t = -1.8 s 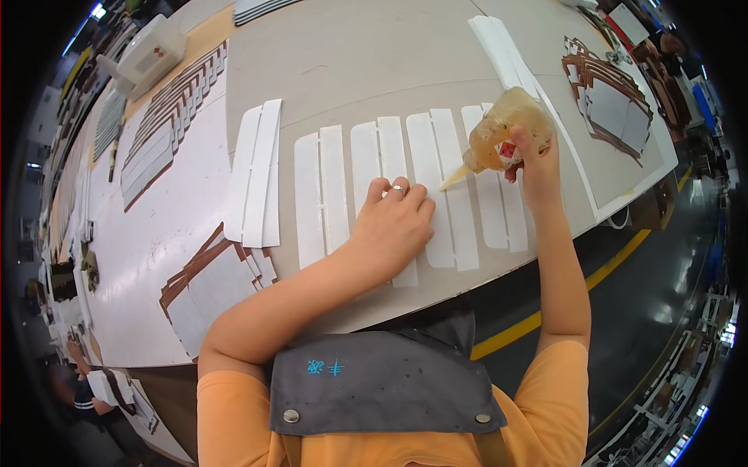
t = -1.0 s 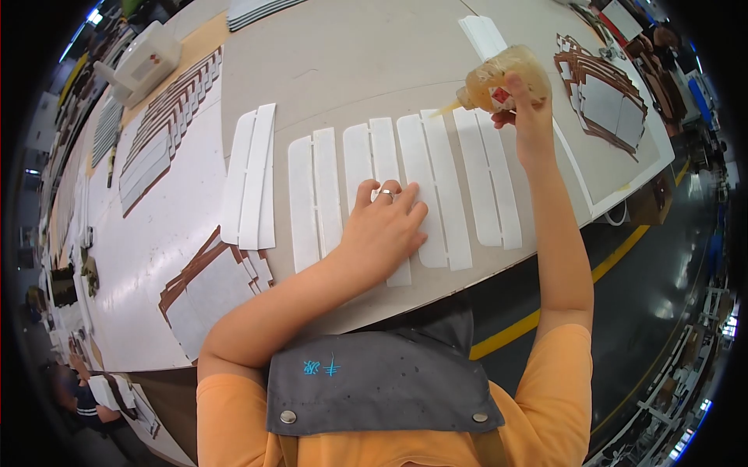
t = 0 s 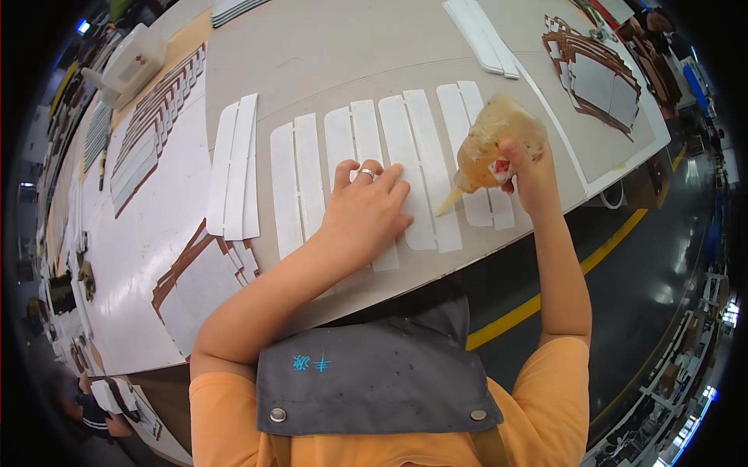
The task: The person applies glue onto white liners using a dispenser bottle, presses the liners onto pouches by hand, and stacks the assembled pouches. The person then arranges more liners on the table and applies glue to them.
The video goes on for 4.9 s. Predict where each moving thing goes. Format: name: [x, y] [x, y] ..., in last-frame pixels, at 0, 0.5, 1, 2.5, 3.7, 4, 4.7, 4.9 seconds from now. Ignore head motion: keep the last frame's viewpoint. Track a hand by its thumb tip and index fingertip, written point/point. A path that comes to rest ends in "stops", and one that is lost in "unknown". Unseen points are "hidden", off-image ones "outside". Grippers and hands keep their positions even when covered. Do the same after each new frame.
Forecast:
translucent glue dispenser bottle: [497, 146] [535, 216] [487, 55] [547, 164] [533, 88] [547, 136] [533, 54] [522, 49]
left hand: [401, 217]/[399, 189] [402, 215]/[398, 189] [403, 217]/[399, 188] [405, 209]/[405, 184] [454, 204]/[457, 174] [456, 203]/[457, 173] [461, 207]/[456, 177] [461, 207]/[457, 177]
right hand: [498, 140]/[503, 124] [517, 264]/[553, 165] [480, 53]/[504, 43] [580, 156]/[545, 137] [535, 78]/[539, 78] [549, 127]/[551, 120] [535, 46]/[530, 50] [526, 39]/[525, 47]

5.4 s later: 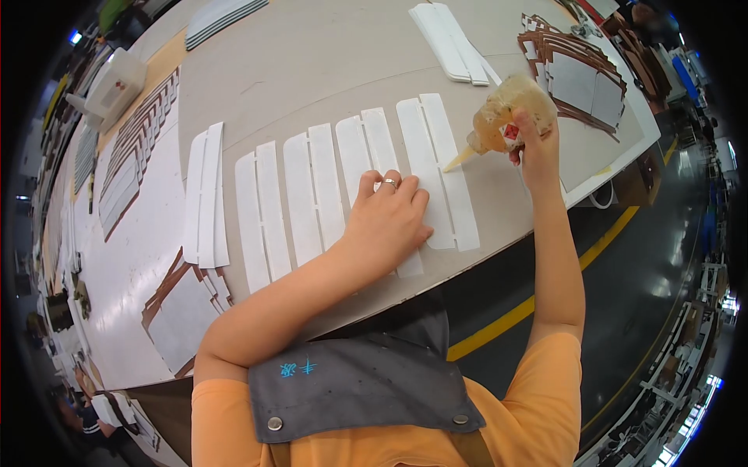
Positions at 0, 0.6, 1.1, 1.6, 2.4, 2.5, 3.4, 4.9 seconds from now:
translucent glue dispenser bottle: [510, 118] [540, 235] [523, 85] [499, 63] [544, 172] [548, 190] [536, 193] [536, 193]
left hand: [419, 230]/[414, 199] [420, 229]/[417, 198] [422, 230]/[417, 199] [421, 229]/[423, 197] [421, 228]/[423, 197] [422, 227]/[424, 196] [371, 332]/[373, 288] [282, 371]/[267, 354]
right hand: [516, 107]/[519, 101] [513, 282]/[566, 194] [522, 86]/[549, 70] [493, 61]/[519, 52] [547, 171]/[559, 152] [553, 191]/[564, 168] [521, 186]/[403, 102] [254, 317]/[223, 274]

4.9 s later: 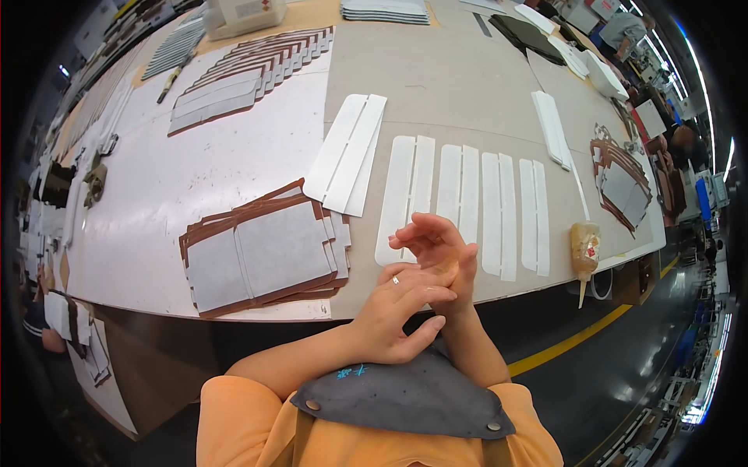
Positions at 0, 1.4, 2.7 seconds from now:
white slotted liner: [406, 196] [406, 196] [349, 180]
left hand: [432, 322]/[450, 293] [386, 287]/[392, 268] [253, 191]/[252, 181]
right hand: [483, 249]/[410, 215] [473, 226]/[434, 263] [400, 167]/[405, 161]

